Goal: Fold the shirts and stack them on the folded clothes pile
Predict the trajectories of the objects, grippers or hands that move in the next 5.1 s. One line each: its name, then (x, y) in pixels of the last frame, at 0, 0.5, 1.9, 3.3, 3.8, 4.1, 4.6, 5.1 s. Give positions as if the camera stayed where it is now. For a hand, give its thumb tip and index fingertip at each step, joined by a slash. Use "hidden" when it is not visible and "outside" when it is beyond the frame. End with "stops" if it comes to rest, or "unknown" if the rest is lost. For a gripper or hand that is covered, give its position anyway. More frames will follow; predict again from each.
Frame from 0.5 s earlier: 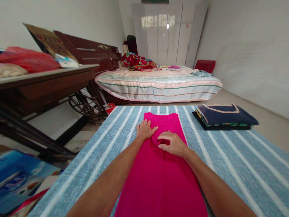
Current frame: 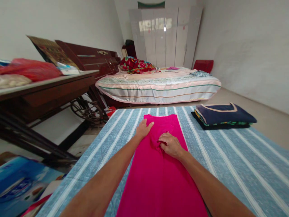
left hand: (152, 123)/(147, 120) (155, 152)/(158, 151) (159, 159)/(162, 149) (161, 150)/(156, 151) (157, 147)/(157, 148) (155, 147)/(155, 148) (152, 151)/(155, 150) (151, 150)/(155, 150)
right hand: (163, 144)/(158, 146) (163, 142)/(160, 145) (163, 143)/(161, 145) (163, 143)/(162, 145) (163, 143)/(154, 139) (163, 144)/(158, 143) (158, 147)/(160, 150) (158, 150)/(159, 150)

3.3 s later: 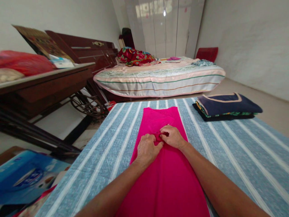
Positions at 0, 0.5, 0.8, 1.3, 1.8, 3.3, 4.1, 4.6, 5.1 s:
left hand: (160, 142)/(156, 143) (157, 139)/(156, 141) (154, 139)/(154, 141) (151, 143)/(154, 143) (151, 142)/(154, 142) (157, 145)/(161, 143) (158, 150)/(161, 148) (155, 148)/(159, 143) (155, 148)/(158, 144)
right hand: (162, 135)/(161, 137) (162, 135)/(153, 132) (162, 136)/(157, 135) (157, 139)/(160, 143) (157, 143)/(159, 142) (161, 134)/(159, 135) (157, 138)/(161, 142) (159, 141)/(160, 141) (162, 135)/(161, 138)

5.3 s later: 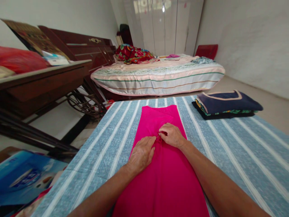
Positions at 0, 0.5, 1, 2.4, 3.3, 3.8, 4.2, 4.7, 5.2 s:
bright pink shirt: (161, 161) (161, 161) (161, 158) (163, 153) stops
left hand: (153, 147)/(157, 139) (153, 148)/(157, 143) (152, 148)/(157, 141) (153, 149)/(158, 144) (153, 148)/(158, 146) stops
right hand: (161, 133)/(160, 136) (162, 129)/(162, 130) (166, 127)/(164, 128) (173, 118)/(172, 117) (173, 116)/(172, 118) (173, 120)/(171, 117) (173, 116)/(173, 119) (172, 120)/(169, 117) (168, 121)/(166, 123)

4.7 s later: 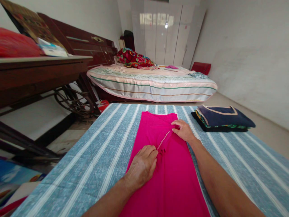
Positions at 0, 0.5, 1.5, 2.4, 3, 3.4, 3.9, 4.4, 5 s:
bright pink shirt: (163, 166) (163, 166) (164, 167) (163, 165) (163, 165) (163, 165) (162, 165) (160, 162) (158, 162)
left hand: (155, 158)/(159, 156) (155, 159)/(159, 157) (157, 155)/(158, 159) (155, 156)/(160, 152) (155, 156)/(159, 154) (156, 156)/(159, 153) (155, 155)/(159, 152) (154, 155)/(159, 151) (156, 137)/(159, 139)
right hand: (173, 129)/(170, 125) (169, 130)/(167, 131) (169, 131)/(166, 132) (172, 126)/(172, 129) (163, 132)/(159, 130) (163, 131)/(161, 128) (158, 138)/(158, 135) (155, 141)/(160, 138) (156, 142)/(159, 137)

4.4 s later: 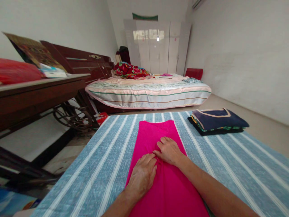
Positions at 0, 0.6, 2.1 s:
left hand: (153, 165)/(158, 161) (155, 147)/(158, 149) (162, 148)/(158, 139)
right hand: (155, 151)/(159, 147) (155, 152)/(159, 146) (162, 142)/(164, 135)

